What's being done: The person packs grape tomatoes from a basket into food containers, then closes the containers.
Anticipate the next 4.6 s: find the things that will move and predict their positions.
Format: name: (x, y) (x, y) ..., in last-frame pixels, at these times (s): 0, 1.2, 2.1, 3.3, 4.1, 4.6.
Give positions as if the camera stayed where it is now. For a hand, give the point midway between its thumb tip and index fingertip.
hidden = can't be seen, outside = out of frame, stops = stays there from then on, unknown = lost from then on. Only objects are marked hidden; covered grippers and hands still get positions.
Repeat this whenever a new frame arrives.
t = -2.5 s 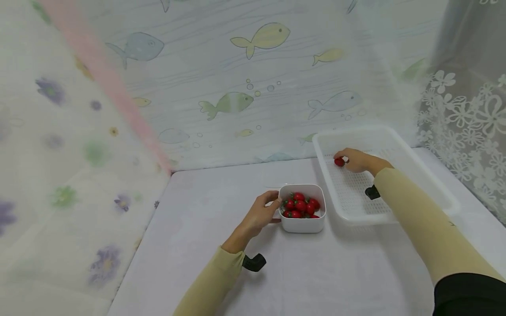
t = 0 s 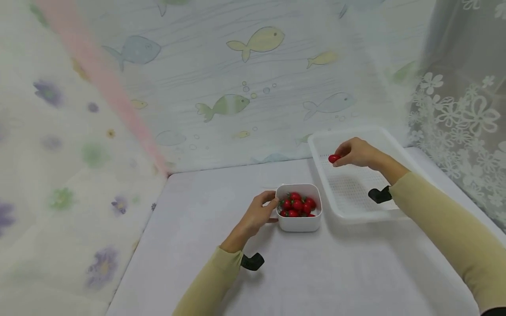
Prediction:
red grape tomato: (333, 159) (311, 188) (287, 204) stops
right hand: (332, 161) (309, 191) (286, 206) (293, 205) (331, 180) (345, 162)

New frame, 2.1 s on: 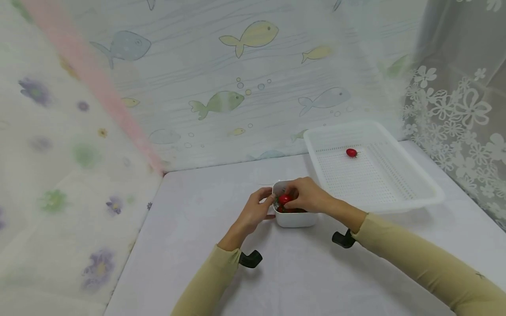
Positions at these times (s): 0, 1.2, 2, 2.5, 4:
right hand: (282, 202) (290, 202) (327, 176) (341, 157) (351, 152)

